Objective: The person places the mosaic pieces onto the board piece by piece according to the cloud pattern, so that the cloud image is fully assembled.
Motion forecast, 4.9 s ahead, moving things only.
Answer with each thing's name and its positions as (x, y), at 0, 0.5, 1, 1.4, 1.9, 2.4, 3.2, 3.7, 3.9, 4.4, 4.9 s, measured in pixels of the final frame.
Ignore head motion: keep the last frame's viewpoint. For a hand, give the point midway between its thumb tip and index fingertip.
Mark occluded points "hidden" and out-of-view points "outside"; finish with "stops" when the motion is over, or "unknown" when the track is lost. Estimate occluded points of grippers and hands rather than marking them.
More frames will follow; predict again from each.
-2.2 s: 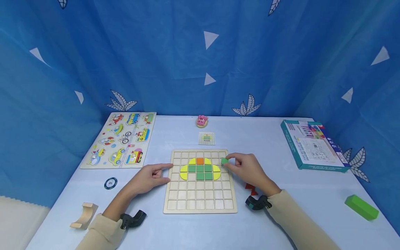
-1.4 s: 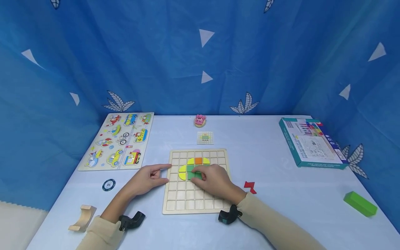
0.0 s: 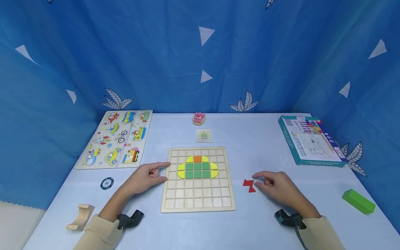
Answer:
red triangle tile: (251, 183) (250, 180) (250, 175) (250, 175) (236, 171) (199, 182) (189, 185) stops
right hand: (255, 184) (251, 184) (255, 178) (252, 178) (236, 174) (197, 185) (188, 188) (217, 186) (238, 185) (244, 185) (245, 185)

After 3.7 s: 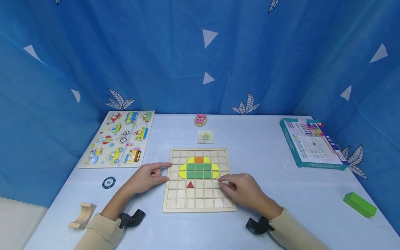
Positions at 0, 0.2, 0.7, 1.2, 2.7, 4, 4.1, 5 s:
red triangle tile: (246, 183) (246, 183) (246, 182) (246, 182) (201, 184) stops
red triangle tile: (251, 192) (251, 192) (251, 192) (251, 192) (251, 192) (251, 192) (251, 192) (240, 191)
right hand: (218, 186) (239, 186) (246, 186) (246, 186) (199, 186) (251, 193) (249, 193) (239, 194)

